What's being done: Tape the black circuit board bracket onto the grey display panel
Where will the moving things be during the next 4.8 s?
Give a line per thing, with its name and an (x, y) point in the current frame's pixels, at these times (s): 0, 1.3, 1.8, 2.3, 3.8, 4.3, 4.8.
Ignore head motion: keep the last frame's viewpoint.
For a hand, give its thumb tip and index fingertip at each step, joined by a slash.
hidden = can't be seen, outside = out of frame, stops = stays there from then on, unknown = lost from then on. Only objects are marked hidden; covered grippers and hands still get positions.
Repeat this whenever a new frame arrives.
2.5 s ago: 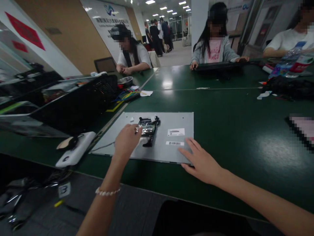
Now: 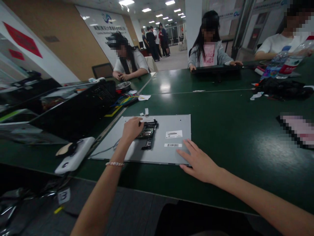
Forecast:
left hand: (143, 122)/(143, 119) (149, 137)/(153, 133) (161, 150)/(168, 145) (189, 234)/(193, 217) (62, 159)/(54, 161) (107, 129)/(108, 128) (112, 130)/(113, 131)

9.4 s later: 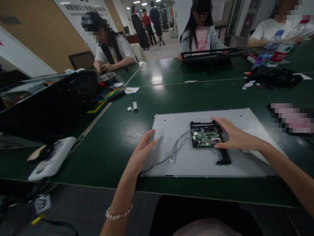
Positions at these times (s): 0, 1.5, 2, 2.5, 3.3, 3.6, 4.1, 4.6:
long white tape strip: (135, 106) (135, 106) (135, 106) (134, 106) (196, 117) (215, 132) (222, 143) (224, 154)
left hand: (157, 140)/(157, 131) (157, 141)/(157, 131) (141, 125)/(141, 118) (132, 112)/(134, 109) (186, 118)/(191, 118) (204, 130)/(212, 133) (212, 143)/(219, 146) (214, 155)/(220, 156)

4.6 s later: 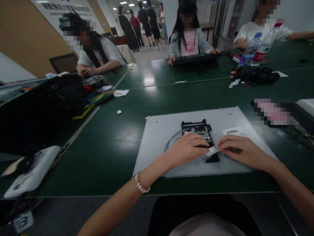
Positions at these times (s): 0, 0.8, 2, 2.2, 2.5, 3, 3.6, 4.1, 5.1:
small white tape piece: (119, 112) (119, 112) (118, 112) (118, 112) (135, 103) (182, 114) (189, 122) (187, 121) (184, 121)
left hand: (203, 153)/(209, 153) (208, 161)/(211, 159) (118, 116)/(119, 114) (119, 114)/(120, 113) (134, 105)/(137, 105) (181, 119)/(181, 120) (187, 125)/(186, 127) (185, 123)/(187, 123) (138, 147)/(136, 136)
right hand: (225, 151)/(220, 154) (224, 151)/(218, 153) (234, 138)/(228, 135) (234, 137)/(227, 135) (233, 137)/(226, 135) (233, 139)/(226, 136) (231, 140)/(223, 138) (250, 134)/(244, 128) unknown

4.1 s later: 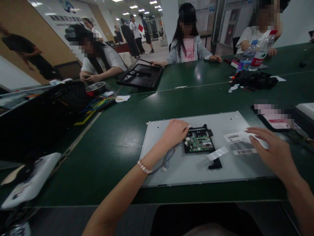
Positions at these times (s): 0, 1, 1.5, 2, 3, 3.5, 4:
grey display panel: (201, 147) (201, 147) (199, 147) (187, 147) (153, 149) (141, 147) (133, 146)
left hand: (187, 128)/(189, 128) (141, 153)/(138, 142) (135, 151)/(133, 141) (128, 149)/(126, 141) (120, 160)/(107, 152) (118, 161)/(94, 157) (118, 161)/(100, 156)

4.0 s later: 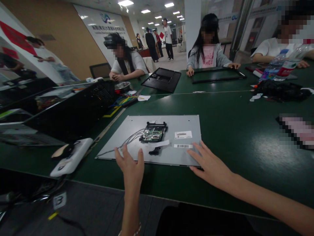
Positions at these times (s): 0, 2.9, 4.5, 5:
grey display panel: (157, 138) (147, 134) stops
right hand: (192, 168)/(188, 152) (225, 140)/(216, 117) (183, 166)/(178, 149) (183, 166)/(178, 149)

